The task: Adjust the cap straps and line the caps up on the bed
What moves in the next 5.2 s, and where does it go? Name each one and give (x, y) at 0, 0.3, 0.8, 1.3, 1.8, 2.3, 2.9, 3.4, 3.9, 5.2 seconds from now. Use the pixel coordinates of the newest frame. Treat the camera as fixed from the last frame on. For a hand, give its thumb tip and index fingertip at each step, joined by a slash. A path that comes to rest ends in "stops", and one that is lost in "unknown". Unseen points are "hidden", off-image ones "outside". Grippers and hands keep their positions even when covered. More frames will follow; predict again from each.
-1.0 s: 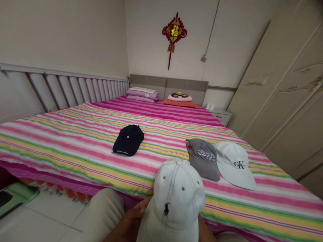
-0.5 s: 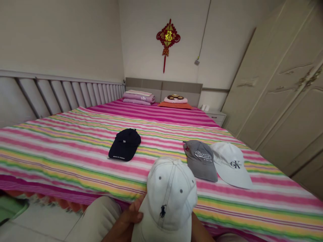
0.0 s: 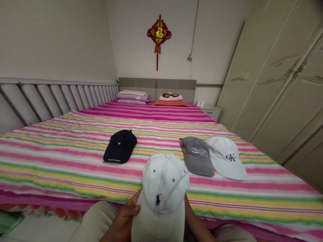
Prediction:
white cap with polo player logo: (161, 198) (163, 193) (167, 193) (167, 195) (164, 161) (171, 145) (172, 150) (171, 151) (168, 151) (168, 151)
dark navy cap: (120, 146) (120, 146) (120, 146) (120, 146) (120, 146) (120, 146) (120, 146) (120, 146) (120, 146) (120, 137)
left hand: (141, 210)/(150, 185) (144, 203)/(150, 183) (147, 205)/(152, 183) (148, 206)/(152, 183) (152, 170)/(153, 156) (163, 153)/(163, 145) (164, 157)/(163, 153) (168, 158)/(163, 153) (157, 159)/(153, 154) (115, 148)/(112, 149)

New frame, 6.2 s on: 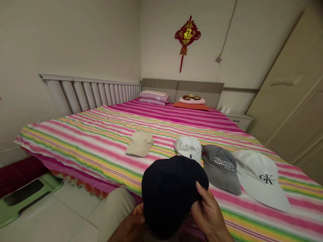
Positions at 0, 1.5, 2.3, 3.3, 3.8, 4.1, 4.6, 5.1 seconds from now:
dark navy cap: (171, 193) (174, 225) (168, 233) (170, 238) stops
left hand: (146, 217)/(151, 205) (152, 187)/(158, 186) (163, 194)/(164, 189) (175, 210)/(176, 195) (172, 193)/(173, 188) (167, 186)/(170, 185) (168, 187)/(171, 185) (169, 189)/(171, 186)
right hand: (196, 181)/(190, 172) (210, 226)/(198, 213) (205, 215)/(197, 216) (179, 197)/(184, 211) (184, 190)/(181, 203) (184, 192)/(184, 204) (182, 194)/(182, 206) (181, 194)/(180, 206)

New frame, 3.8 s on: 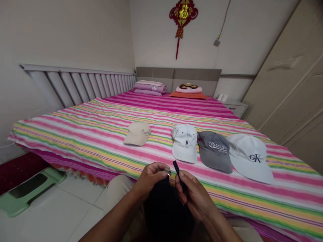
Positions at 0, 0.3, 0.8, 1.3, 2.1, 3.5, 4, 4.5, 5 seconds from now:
left hand: (168, 174)/(169, 170) (163, 169)/(166, 168) (164, 169)/(168, 168) (165, 171)/(167, 169) (167, 175)/(168, 171) (169, 179)/(169, 175) (169, 181)/(170, 177) (170, 182)/(171, 179) (172, 183)/(172, 178)
right hand: (179, 171)/(176, 182) (179, 172)/(179, 182) (177, 174)/(177, 184) (176, 174)/(176, 184) (174, 176)/(175, 186) (172, 177)/(175, 184) (172, 178)/(175, 187) stops

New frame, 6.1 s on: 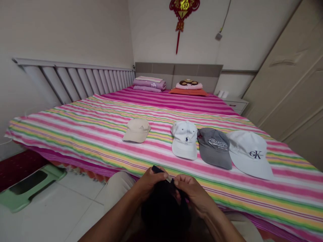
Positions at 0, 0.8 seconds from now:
left hand: (168, 175)/(168, 177) (167, 178)/(164, 170)

